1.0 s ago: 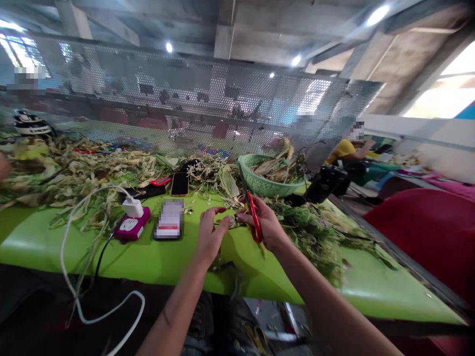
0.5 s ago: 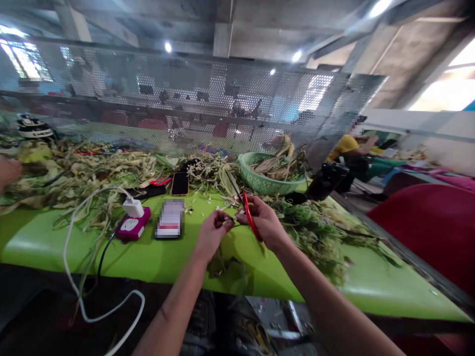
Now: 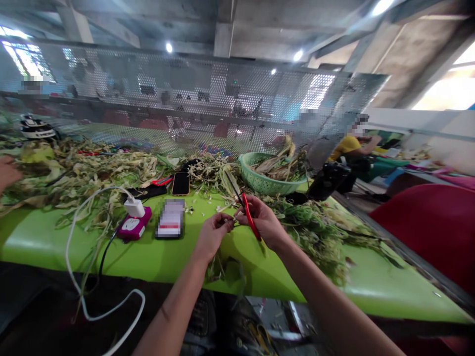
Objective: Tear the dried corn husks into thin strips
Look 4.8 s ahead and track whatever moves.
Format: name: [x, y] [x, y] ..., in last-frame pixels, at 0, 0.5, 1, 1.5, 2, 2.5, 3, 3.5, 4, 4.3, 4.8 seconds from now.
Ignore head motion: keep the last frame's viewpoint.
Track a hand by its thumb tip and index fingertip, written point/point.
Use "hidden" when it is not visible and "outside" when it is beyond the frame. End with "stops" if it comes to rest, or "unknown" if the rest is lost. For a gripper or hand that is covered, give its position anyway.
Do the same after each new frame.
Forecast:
scissors with red and yellow handles: [246, 210] [263, 231] [256, 237] [260, 229] [251, 217] [245, 224] [238, 224] [247, 217] [247, 217] [247, 216] [250, 214]
small bunch of dried plant sprigs: [227, 222] [218, 221] [219, 227] [220, 231] [233, 229] [229, 224] [225, 224] [228, 223] stops
left hand: [236, 221]/[232, 220] [224, 215]/[222, 214] [228, 218]/[225, 216] [223, 217]/[226, 213] [236, 222]/[233, 218] [229, 216]/[222, 216] [219, 210]/[220, 212] [232, 218]/[226, 215] [235, 221]/[230, 217] stops
right hand: [237, 218]/[239, 202] [253, 239]/[247, 225] [243, 243]/[244, 234] [247, 232]/[247, 224] [237, 220]/[241, 207] [234, 234]/[237, 219] [226, 234]/[231, 217] [234, 224]/[240, 211] [235, 223]/[240, 211] [236, 223]/[241, 211] [238, 220]/[243, 207]

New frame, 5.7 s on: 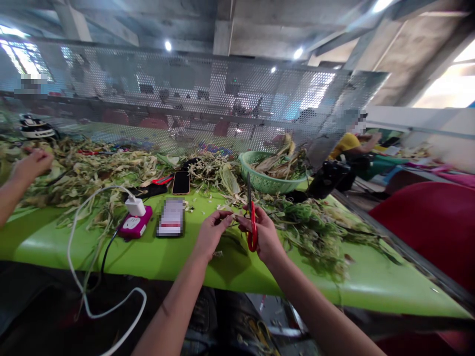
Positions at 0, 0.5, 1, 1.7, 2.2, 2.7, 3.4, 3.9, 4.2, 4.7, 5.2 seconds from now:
scissors with red and yellow handles: [253, 215] [264, 222] [292, 240] [297, 250] [296, 250] [296, 251] [294, 256] [277, 253] stops
small bunch of dried plant sprigs: [232, 220] [229, 220] [235, 232] [236, 244] [236, 244] [236, 245] [223, 230] stops
left hand: [233, 216]/[233, 214] [230, 216]/[231, 213] [234, 225]/[237, 225] [239, 237]/[242, 237] [240, 237]/[242, 237] [241, 236]/[242, 236] [231, 219]/[225, 217] [229, 217]/[221, 215] [227, 218]/[221, 215] [231, 220]/[221, 212] [232, 221]/[225, 215]
right hand: [240, 215]/[245, 208] [252, 227]/[252, 214] [280, 246]/[272, 238] [288, 262]/[279, 252] [288, 263]/[277, 253] [288, 264]/[280, 255] [290, 272]/[279, 253] [265, 263]/[266, 248] [267, 263]/[268, 250] [266, 258]/[262, 254] [267, 261]/[264, 254]

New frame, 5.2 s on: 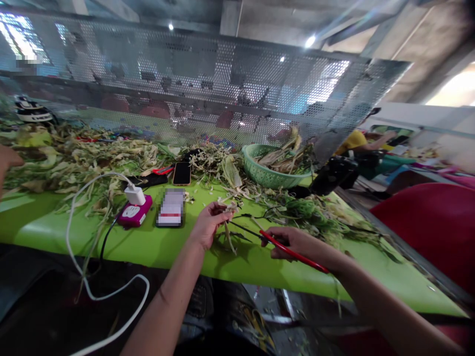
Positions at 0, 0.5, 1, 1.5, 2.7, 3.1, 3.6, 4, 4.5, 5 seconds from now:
scissors with red and yellow handles: [281, 245] [284, 248] [282, 247] [281, 248] [287, 229] stops
small bunch of dried plant sprigs: [226, 221] [229, 222] [227, 222] [227, 221] [236, 213] [237, 223] [227, 212] [229, 215] [226, 209] [243, 188]
left hand: [234, 214]/[226, 207] [236, 220]/[229, 212] [235, 217]/[227, 210] [233, 215]/[226, 208] [238, 214]/[234, 210] [247, 226]/[238, 225] [229, 207]/[222, 203] [233, 209]/[226, 209] [228, 199]/[222, 200] [244, 185]/[237, 186]
right hand: [267, 254]/[264, 247] [273, 259]/[267, 249] [269, 257]/[266, 250] [267, 256]/[265, 250] [241, 206]/[242, 213] [241, 210]/[246, 218] [233, 220]/[234, 221] [241, 213]/[241, 217] [236, 214]/[237, 215] [250, 189]/[251, 193]

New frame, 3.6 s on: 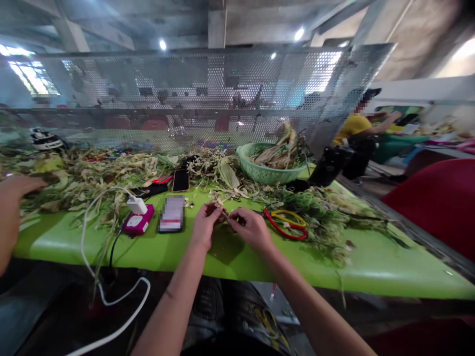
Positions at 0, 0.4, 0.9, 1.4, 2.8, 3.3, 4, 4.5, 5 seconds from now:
small bunch of dried plant sprigs: [223, 213] [224, 215] [221, 209] [236, 188] [236, 189] [239, 187] [240, 188] [248, 191] [247, 194]
left hand: [223, 207]/[218, 205] [227, 209]/[222, 209] [221, 200]/[218, 202] [235, 186]/[230, 187] [235, 182]/[231, 184] [239, 185]/[235, 184] [242, 188]/[237, 189] [250, 200]/[245, 197] [246, 205]/[248, 205]
right hand: [229, 220]/[230, 221] [236, 212]/[236, 216] [231, 214]/[233, 215] [243, 189]/[245, 192] [242, 197]/[242, 199] [240, 196]/[239, 197] [248, 191]/[244, 189] [252, 185]/[251, 188] [248, 193]/[249, 196]

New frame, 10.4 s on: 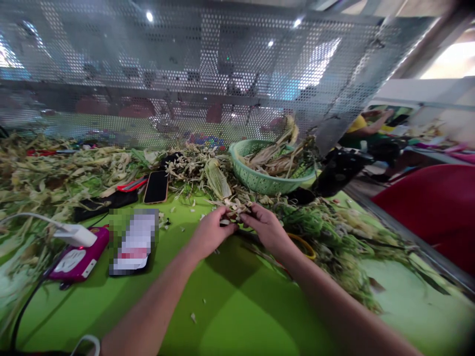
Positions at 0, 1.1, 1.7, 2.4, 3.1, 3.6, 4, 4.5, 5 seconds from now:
left hand: [238, 226]/[238, 217] [239, 219]/[240, 216] [239, 224]/[245, 226] [236, 211]/[236, 208] [231, 208]/[229, 212] [230, 205]/[227, 207] [226, 202]/[225, 205] [225, 203]/[223, 206] [235, 210]/[232, 208]
right hand: [240, 215]/[239, 214] [245, 208]/[248, 212] [243, 212]/[247, 216] [240, 213]/[247, 222] [238, 219]/[236, 218] [235, 219]/[236, 222] [237, 217]/[238, 218] [234, 219]/[238, 221] [235, 217]/[237, 217]

